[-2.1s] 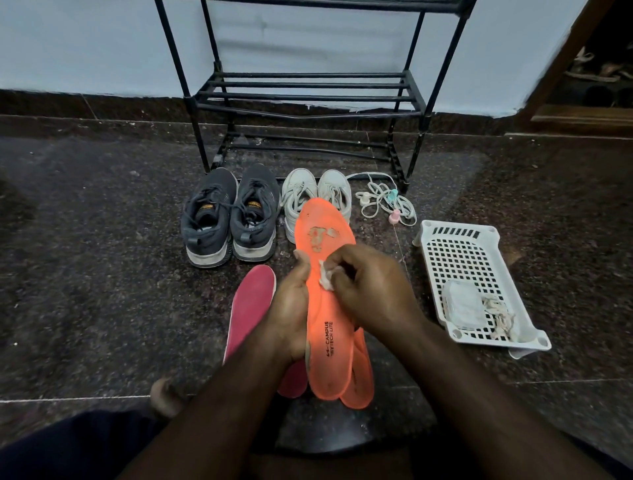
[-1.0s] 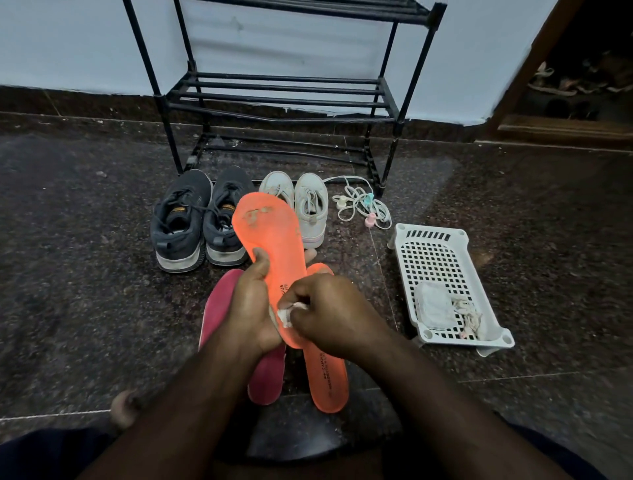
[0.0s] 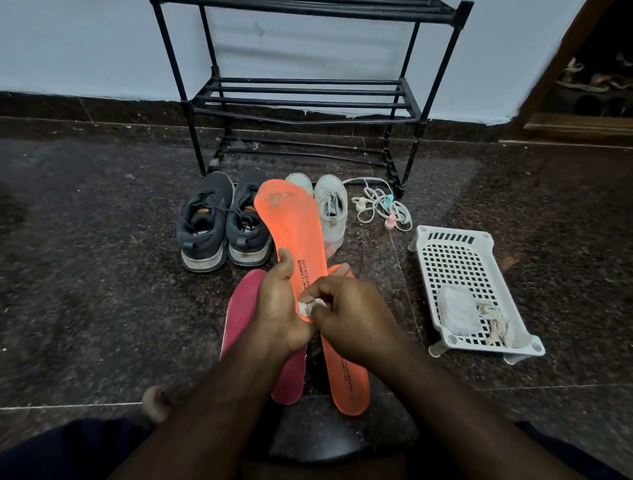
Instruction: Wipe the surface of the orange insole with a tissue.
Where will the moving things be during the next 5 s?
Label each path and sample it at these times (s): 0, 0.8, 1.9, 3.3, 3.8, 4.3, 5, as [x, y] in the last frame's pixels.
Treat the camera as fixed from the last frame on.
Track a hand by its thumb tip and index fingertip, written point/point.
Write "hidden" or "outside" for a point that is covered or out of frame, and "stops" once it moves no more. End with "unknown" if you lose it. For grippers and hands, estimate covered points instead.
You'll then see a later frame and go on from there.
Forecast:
orange insole: [299, 242] [304, 236] [284, 243] [306, 250] [297, 248] [296, 240] [312, 263]
crumpled white tissue: [310, 308] [310, 311] [306, 316] [325, 303] [331, 290] [319, 299] [343, 272]
left hand: [285, 248]/[330, 253] [290, 252]/[330, 260] [272, 248]/[313, 242] [290, 252]/[332, 259] [281, 254]/[319, 252] [279, 253]/[318, 250] [299, 261]/[343, 262]
right hand: [315, 307]/[299, 303] [320, 306]/[302, 304] [316, 313]/[299, 310] [323, 298]/[322, 296] [330, 287]/[326, 286] [322, 296]/[311, 293] [350, 275]/[346, 257]

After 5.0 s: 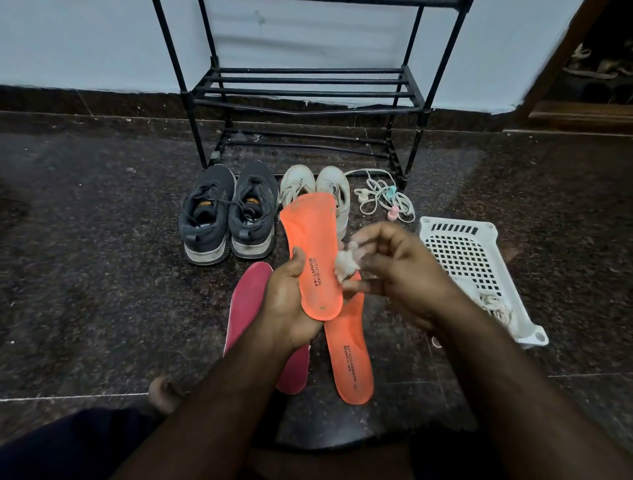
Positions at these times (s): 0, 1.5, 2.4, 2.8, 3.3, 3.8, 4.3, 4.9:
orange insole: [315, 254] [376, 311] [387, 333] [385, 332] [390, 327] [380, 326] [323, 308] [334, 311]
crumpled white tissue: [347, 262] [414, 283] [382, 309] [386, 303] [392, 295] [409, 286] [352, 255] [357, 253]
left hand: [302, 252]/[347, 253] [392, 332]/[390, 322] [370, 350]/[381, 326] [370, 345]/[378, 328] [384, 331]/[379, 315] [381, 295]/[379, 286] [317, 283]/[329, 267] [323, 288]/[337, 259]
right hand: [354, 265]/[350, 247] [415, 287]/[412, 275] [388, 304]/[384, 301] [393, 313]/[396, 306] [399, 289]/[403, 290] [414, 289]/[410, 278] [355, 257]/[344, 250] [359, 254]/[355, 248]

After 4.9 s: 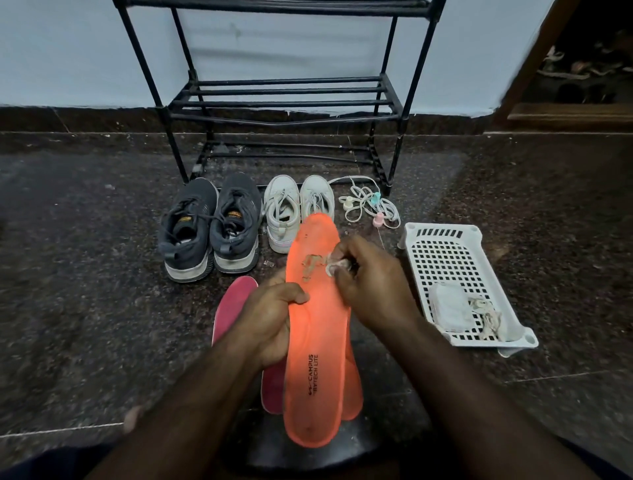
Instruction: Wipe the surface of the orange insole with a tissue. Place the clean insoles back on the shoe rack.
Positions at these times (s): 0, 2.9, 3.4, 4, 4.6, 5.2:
orange insole: [318, 327] [381, 316] stops
pink insole: [231, 309] hidden [234, 339] [230, 317] stops
pink insole: [273, 391] [268, 348] [271, 340] [287, 307] [286, 298] [286, 278]
crumpled white tissue: [337, 266] [285, 367] [296, 349] [485, 314] [451, 257] [297, 304]
right hand: [340, 267]/[336, 261] [283, 363]/[298, 352] [291, 350]/[297, 349] [486, 313]/[492, 304] [460, 260]/[460, 255] [296, 310]/[292, 308]

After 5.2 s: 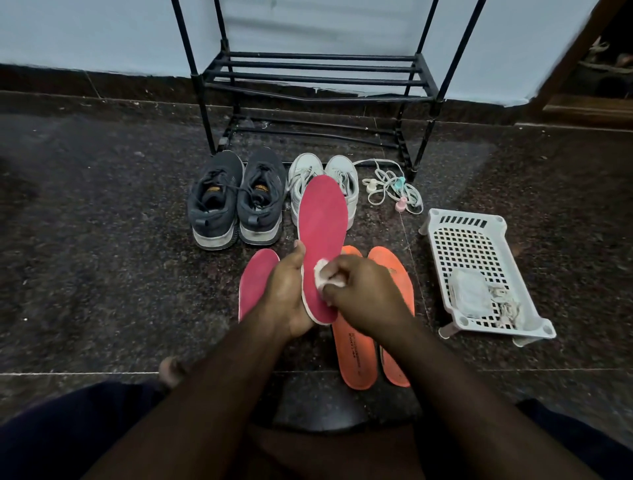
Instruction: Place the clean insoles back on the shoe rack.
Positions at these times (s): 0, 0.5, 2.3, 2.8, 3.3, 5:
orange insole: [403, 295] [403, 295] [403, 295] [403, 295] [403, 295] [387, 331]
orange insole: [354, 346] [354, 346] [354, 346] [354, 346] [354, 346] [371, 344]
pink insole: [255, 284] [255, 284] hidden [265, 214] [246, 38] [244, 66]
pink insole: [321, 245] [322, 247] [297, 312] [315, 220] [288, 42] [276, 68]
right hand: [325, 280]/[320, 278] [327, 272]/[323, 273] [300, 349]/[303, 343] [316, 271]/[320, 243] [296, 75]/[295, 56] [379, 276]/[383, 276]

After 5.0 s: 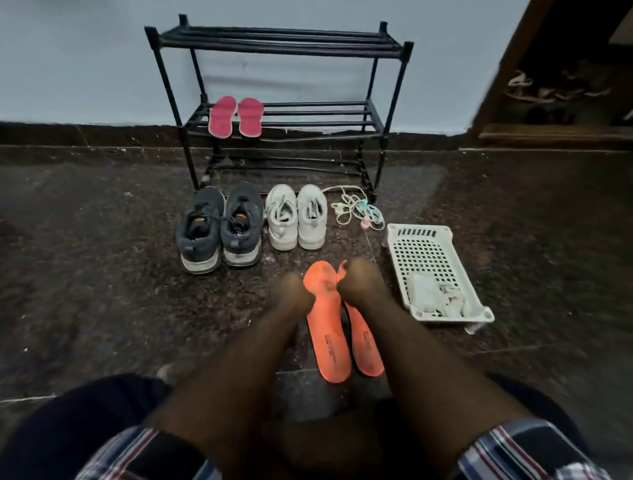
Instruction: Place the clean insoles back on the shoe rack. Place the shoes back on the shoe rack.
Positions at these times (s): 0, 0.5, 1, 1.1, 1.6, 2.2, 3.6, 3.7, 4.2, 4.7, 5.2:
orange insole: [362, 335] [361, 317] [360, 297] [357, 286] [358, 219] [324, 102] [316, 118] stops
orange insole: [325, 319] [328, 318] [328, 308] [327, 303] [310, 215] [293, 101] [286, 120] stops
dark grey sneaker: [242, 225] [242, 225] [242, 225] [242, 225] [242, 225] [242, 225] [242, 225] [242, 225] [240, 220] [246, 238] [248, 239]
left hand: [308, 300]/[302, 295] [338, 356]/[310, 336] [318, 346]/[323, 318] [314, 342]/[321, 309] [298, 254]/[299, 210] [286, 121]/[285, 100] [230, 265]/[226, 252] [231, 269]/[226, 254] [216, 226]/[208, 227] [226, 227]/[226, 231] [227, 231]/[237, 225]

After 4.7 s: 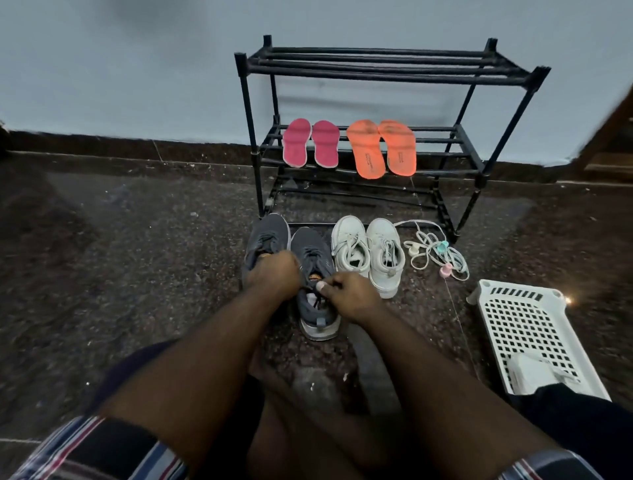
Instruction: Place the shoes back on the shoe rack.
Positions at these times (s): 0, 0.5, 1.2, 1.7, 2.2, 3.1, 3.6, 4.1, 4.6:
left hand: [296, 274]/[295, 275] [295, 273]/[306, 268] [305, 264]/[309, 262] [305, 264]/[309, 265] [315, 261]/[325, 248] [323, 263]/[324, 263] [317, 265]/[318, 263] [312, 283]/[300, 269] [308, 278]/[298, 260]
right hand: [320, 285]/[324, 292] [324, 271]/[335, 276] [335, 260]/[333, 260] [320, 273]/[316, 271] [323, 259]/[316, 253] [330, 253]/[331, 262] [316, 267]/[317, 259] [313, 291]/[314, 289] [318, 277]/[327, 261]

